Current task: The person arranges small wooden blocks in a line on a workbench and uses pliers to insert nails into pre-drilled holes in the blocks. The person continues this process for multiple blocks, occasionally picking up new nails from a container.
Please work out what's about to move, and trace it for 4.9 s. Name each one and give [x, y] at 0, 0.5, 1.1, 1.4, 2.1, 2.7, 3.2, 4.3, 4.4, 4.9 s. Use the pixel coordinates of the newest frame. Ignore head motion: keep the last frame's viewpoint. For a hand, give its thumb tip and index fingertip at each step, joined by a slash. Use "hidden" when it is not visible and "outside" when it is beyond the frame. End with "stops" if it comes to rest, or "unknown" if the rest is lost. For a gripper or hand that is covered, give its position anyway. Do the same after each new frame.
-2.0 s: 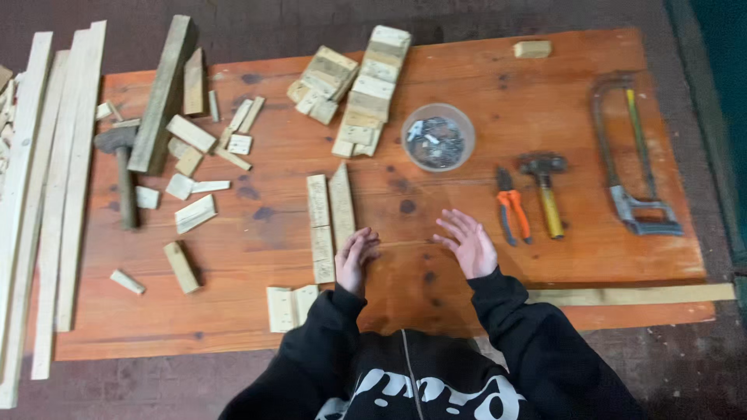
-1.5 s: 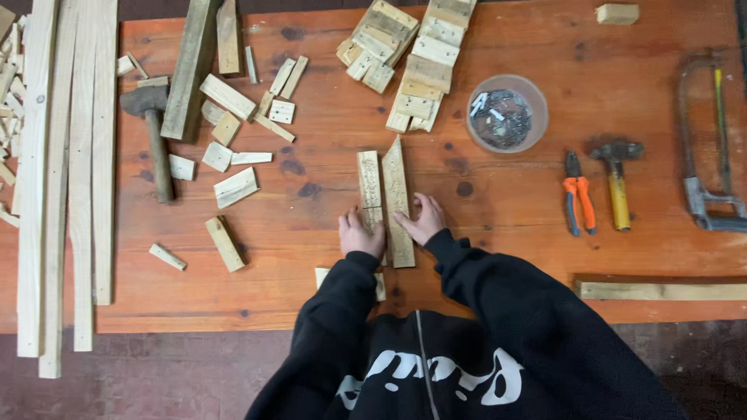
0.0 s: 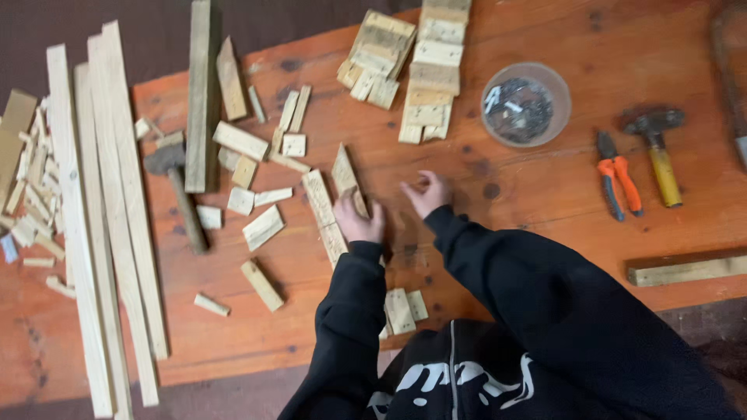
long stack of drilled wooden blocks: [435, 65] [450, 56] [459, 66] [456, 103] [464, 201] [479, 237] [481, 236] [537, 224] [537, 217] [545, 200]
left hand: [373, 203]/[356, 185] [424, 148]/[404, 128] [440, 158]/[422, 143] [450, 191]/[427, 177] [470, 282]/[446, 271] [490, 321]/[463, 308] [490, 316]/[461, 287] [539, 309]/[512, 274] [542, 302]/[513, 268] [555, 286]/[521, 254]
right hand: [402, 186]/[421, 173] [446, 130]/[460, 120] [462, 140]/[468, 129] [468, 174]/[472, 161] [485, 263]/[488, 242] [502, 301]/[505, 279] [507, 306]/[507, 274] [559, 298]/[560, 267] [561, 291]/[562, 261] [579, 276]/[575, 244]

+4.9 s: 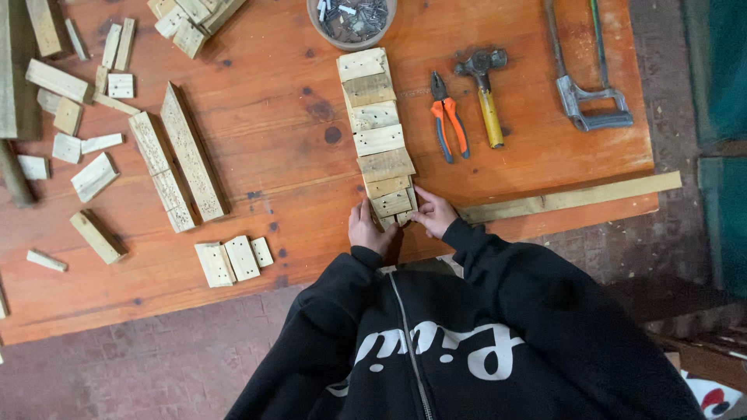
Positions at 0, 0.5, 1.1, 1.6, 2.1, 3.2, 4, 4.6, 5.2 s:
orange-handled pliers: [445, 112] [445, 112] [445, 112] [442, 114] [439, 112] [440, 197] [427, 197] stops
left hand: [397, 227]/[367, 197] [392, 227]/[363, 199] [444, 226]/[443, 215] [476, 200]/[456, 169] [476, 202]/[453, 172] [396, 211]/[366, 189] stops
right hand: [413, 216]/[415, 186] [411, 216]/[417, 191] [453, 220]/[455, 209] [438, 140]/[452, 134] [431, 130]/[446, 126] [442, 214]/[452, 210] [426, 212]/[440, 200] [429, 212]/[442, 200] [433, 211]/[444, 198]

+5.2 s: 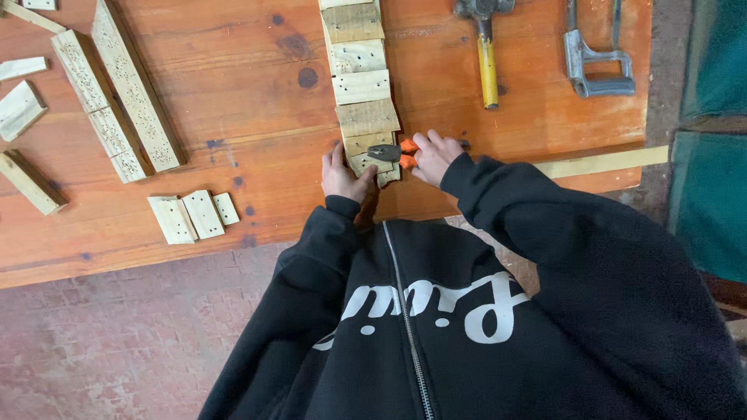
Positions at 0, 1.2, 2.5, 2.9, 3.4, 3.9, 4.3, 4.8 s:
orange-handled pliers: [409, 153] [409, 148] [422, 83] [420, 81] [428, 95] [409, 154] [396, 169] [390, 159]
left hand: [374, 169]/[342, 143] [383, 129]/[386, 127] outside outside [345, 17]/[344, 22] [344, 155]/[336, 146] [368, 172]/[349, 157] [366, 171]/[349, 161]
right hand: [415, 172]/[427, 158] [403, 167]/[415, 167] [415, 99]/[431, 111] [413, 96]/[430, 108] [421, 111]/[436, 120] [406, 167]/[414, 160] [397, 186]/[409, 176] [397, 170]/[406, 160]

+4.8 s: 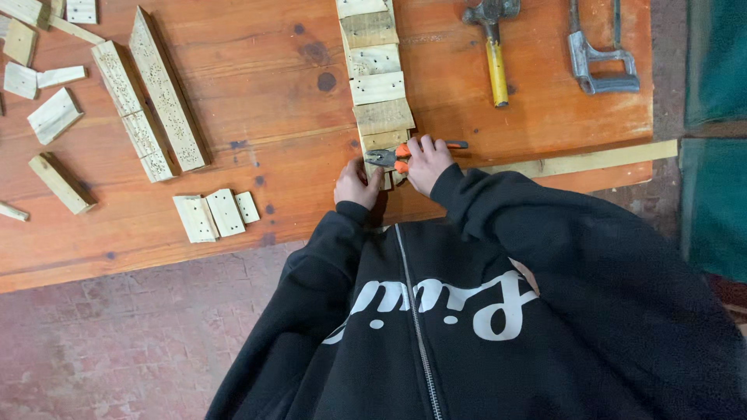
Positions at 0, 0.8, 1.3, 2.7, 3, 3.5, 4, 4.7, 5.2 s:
orange-handled pliers: [404, 157] [409, 154] [414, 157] [436, 82] [431, 86] [432, 128] [429, 147] [420, 140] [419, 140]
left hand: [381, 170]/[364, 161] [380, 170]/[362, 162] [382, 142]/[383, 144] outside outside/[344, 4] [360, 126]/[350, 115] [382, 147]/[352, 121] stops
right hand: [411, 168]/[419, 159] [415, 173]/[424, 163] [413, 178]/[428, 174] [433, 97]/[451, 101] [429, 101]/[446, 104] [431, 146]/[444, 143] [428, 167]/[443, 158] [426, 152]/[435, 138] [427, 145]/[435, 136]

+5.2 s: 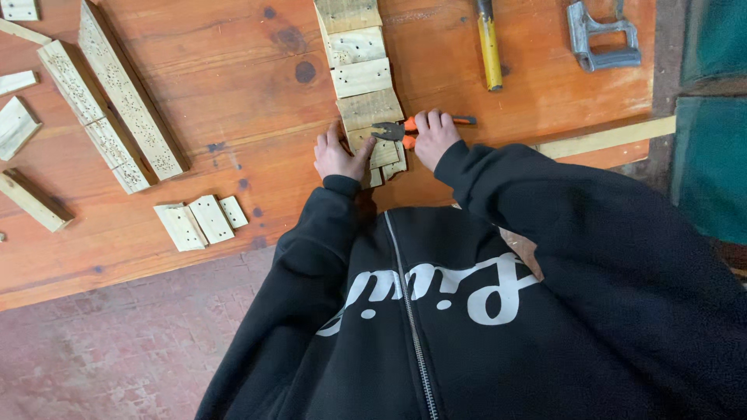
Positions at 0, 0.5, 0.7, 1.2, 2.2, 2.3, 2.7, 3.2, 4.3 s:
orange-handled pliers: [411, 132] [411, 132] [412, 131] [412, 129] [411, 129] [411, 128] [411, 130] [412, 129] [401, 119]
left hand: [373, 139]/[336, 121] [374, 140]/[337, 122] [375, 141]/[339, 122] [374, 141]/[339, 121] [373, 139]/[338, 120] [372, 140]/[337, 120] [373, 140]/[338, 119] [372, 141]/[338, 119] [371, 90]/[374, 92]
right hand: [419, 137]/[428, 127] [420, 140]/[427, 131] [422, 132]/[428, 127] [418, 137]/[426, 128] [419, 147]/[424, 130] [420, 146]/[424, 128] [418, 144]/[423, 131] [419, 141]/[426, 130] [399, 139]/[407, 133]

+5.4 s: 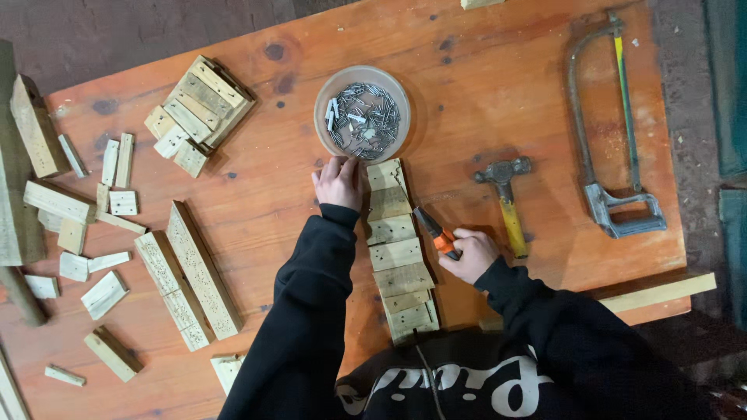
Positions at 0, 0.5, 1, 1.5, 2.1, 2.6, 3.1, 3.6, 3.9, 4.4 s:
orange-handled pliers: [442, 241] [449, 264] [431, 309] [421, 299] [422, 298] [421, 297] [421, 296] [420, 295] [420, 293] [420, 299]
left hand: [359, 164]/[357, 164] [348, 242]/[347, 244] [396, 313]/[378, 298] [394, 304]/[382, 295] stops
right hand: [439, 260]/[464, 263] [449, 280]/[459, 274] [430, 328]/[445, 319] [424, 320]/[437, 308] [422, 318]/[440, 304] [421, 317]/[437, 301] [421, 315]/[438, 302] [421, 311]/[439, 298] [423, 310]/[438, 296] [423, 319]/[440, 302]

